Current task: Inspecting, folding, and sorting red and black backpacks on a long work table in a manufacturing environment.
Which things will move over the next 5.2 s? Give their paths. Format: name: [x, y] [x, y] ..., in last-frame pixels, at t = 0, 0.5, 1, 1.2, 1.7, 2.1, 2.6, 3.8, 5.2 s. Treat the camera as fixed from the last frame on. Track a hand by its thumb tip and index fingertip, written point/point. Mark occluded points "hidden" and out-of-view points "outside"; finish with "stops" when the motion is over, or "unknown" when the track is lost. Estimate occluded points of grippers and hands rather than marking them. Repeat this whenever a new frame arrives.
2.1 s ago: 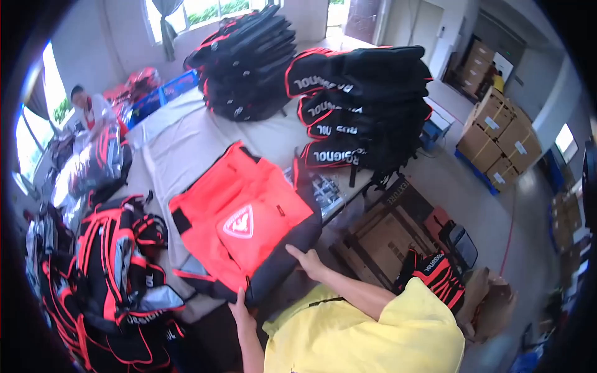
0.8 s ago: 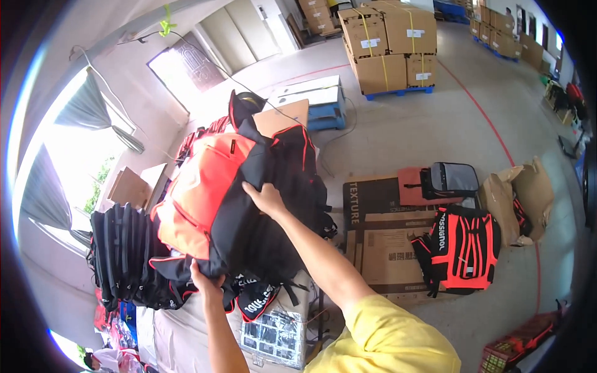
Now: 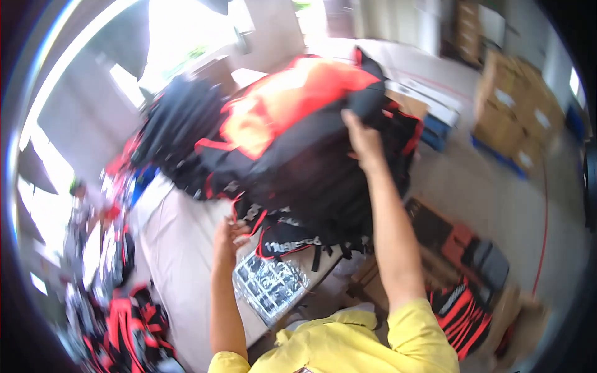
red and black backpack: [294, 121] [278, 96] stops
red and black backpack: hidden outside outside outside outside hidden [126, 367] [187, 322] [162, 326]
left hand: [219, 223]/[231, 220] outside outside outside outside unknown
right hand: [342, 113]/[343, 132] [372, 103]/[368, 104] unknown

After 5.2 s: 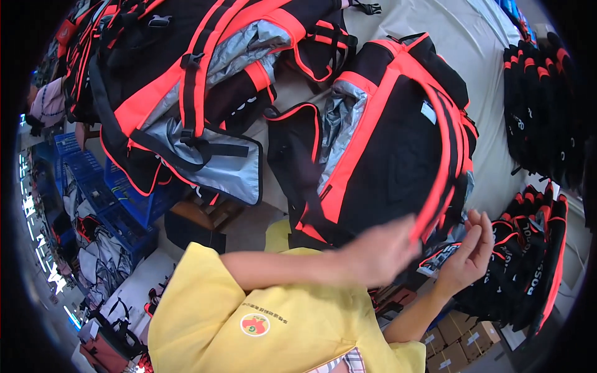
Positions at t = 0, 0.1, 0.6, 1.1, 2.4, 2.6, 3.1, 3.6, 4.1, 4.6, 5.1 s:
red and black backpack: [387, 154] [384, 153] [383, 151] [378, 146] [409, 129] [398, 135] [400, 153] [405, 183] [405, 215] [409, 208] [390, 182]
left hand: [413, 254]/[410, 236] [384, 288]/[386, 276] [316, 200]/[318, 181] [293, 221]/[287, 207] [271, 143]/[259, 145] [341, 103]/[343, 93] [375, 101]/[374, 99] [287, 154]/[262, 148] [242, 227]/[251, 227] [242, 223]/[247, 228] [372, 224]/[370, 200]
right hand: [476, 229]/[484, 213] [429, 204]/[435, 186] [328, 200]/[332, 178] [363, 233]/[381, 227] [341, 218]/[354, 209] [340, 216]/[351, 205] [340, 223]/[350, 213] [345, 229]/[352, 217] [356, 240]/[367, 232] [361, 242]/[370, 232] [387, 237]/[398, 222]

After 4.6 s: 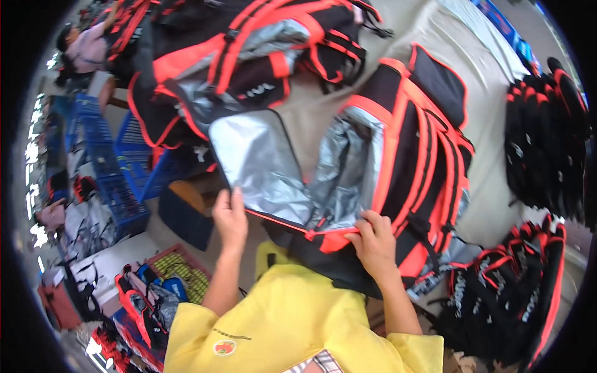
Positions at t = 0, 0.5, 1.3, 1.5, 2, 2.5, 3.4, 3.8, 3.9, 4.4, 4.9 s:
red and black backpack: [396, 173] [394, 174] [406, 181] [406, 175] [398, 174] [401, 170] [409, 162] [398, 179] stops
left hand: [238, 191]/[240, 198] [362, 216]/[363, 195] [358, 209]/[374, 182] [356, 203]/[369, 179] [396, 119]/[392, 91] [386, 123]/[386, 93] [381, 122]/[380, 93] [374, 112]/[381, 90] [373, 112]/[380, 90] [370, 105]/[384, 89] [373, 111]/[384, 91]
right hand: [349, 235]/[359, 224] [376, 231]/[388, 214] [401, 188]/[399, 180] [398, 189]/[395, 183] [402, 181]/[417, 176] [460, 140]/[462, 140] [464, 126]/[465, 120] [447, 173]/[446, 173] [446, 174]/[445, 174] [448, 172]/[448, 173] [464, 160]/[457, 154]

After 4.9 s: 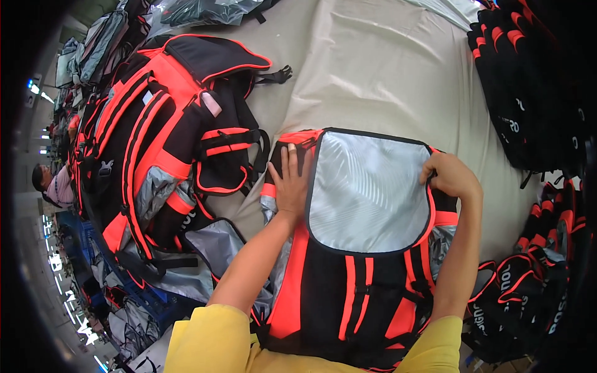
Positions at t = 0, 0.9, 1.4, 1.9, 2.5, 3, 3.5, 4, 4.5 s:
red and black backpack: [359, 250] [343, 248] [346, 248] [342, 243] [338, 243] [338, 243] [344, 248] [350, 249] [351, 252]
thread snips with orange cord: hidden hidden hidden [336, 214] [329, 209] [345, 215] [454, 354] hidden hidden
left hand: [306, 177]/[307, 150] [305, 157]/[302, 134] [301, 193]/[300, 197] [316, 200]/[320, 203] [313, 203]/[318, 204] [314, 204]/[319, 205] [324, 214]/[328, 216] [381, 138]/[380, 133] [336, 303]/[342, 295]
right hand: [436, 188]/[424, 185] [450, 318]/[456, 319] [453, 298]/[453, 294] [329, 216]/[339, 209] [331, 215]/[336, 209] [339, 216]/[345, 212] [459, 351]/[460, 348] [432, 359]/[429, 359] [453, 312]/[462, 307]

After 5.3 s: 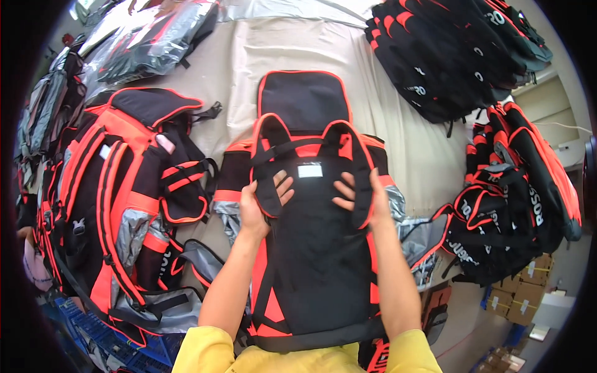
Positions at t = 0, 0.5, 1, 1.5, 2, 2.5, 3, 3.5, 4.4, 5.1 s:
red and black backpack: [312, 228] [309, 229] [305, 233] [306, 242] [315, 247] [317, 246] [313, 255] [326, 265] [349, 302] [339, 278]
left hand: [254, 182]/[271, 174] [258, 195]/[278, 187] [258, 216]/[288, 208] [342, 244]/[344, 231] [332, 160]/[331, 158] [324, 162]/[325, 159] [313, 185]/[309, 182] [278, 327]/[271, 323] [346, 340]/[345, 323] [279, 326]/[257, 317]
right hand: [375, 170]/[352, 171] [373, 185]/[348, 179] [384, 200]/[365, 190] [349, 224]/[352, 197] [301, 325]/[308, 301] [302, 323]/[309, 301] [287, 324]/[293, 304] [324, 281]/[327, 263] [355, 347]/[357, 344] [373, 317]/[374, 309]

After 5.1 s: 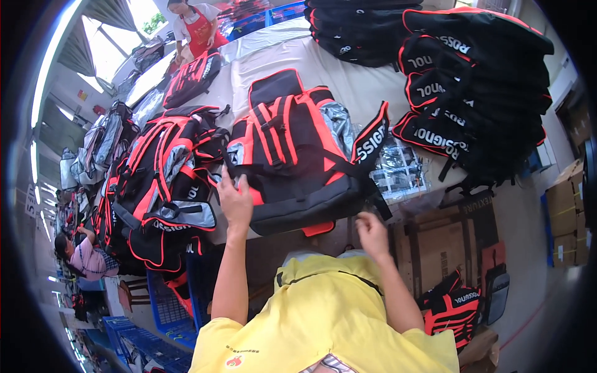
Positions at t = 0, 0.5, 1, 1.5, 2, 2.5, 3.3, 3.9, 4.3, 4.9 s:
red and black backpack: [294, 159] [294, 157] [294, 155] [296, 152] [291, 154] [290, 138] [289, 146] [295, 146] [296, 154] [302, 122]
left hand: [240, 177]/[226, 166] [304, 214]/[299, 198] [305, 216]/[301, 197] [334, 236]/[350, 217] [253, 231]/[256, 233] [205, 178]/[211, 160] [277, 212]/[273, 196] [311, 176]/[306, 164] [312, 146]/[311, 136] [294, 133]/[296, 124]
right hand: [360, 221]/[361, 215] [370, 204]/[377, 189] [414, 197]/[394, 197] [327, 253]/[328, 240] [306, 274]/[309, 255] [309, 288]/[286, 264] [293, 181]/[272, 154] [377, 213]/[383, 209] [377, 208]/[383, 204] [372, 202]/[379, 199]

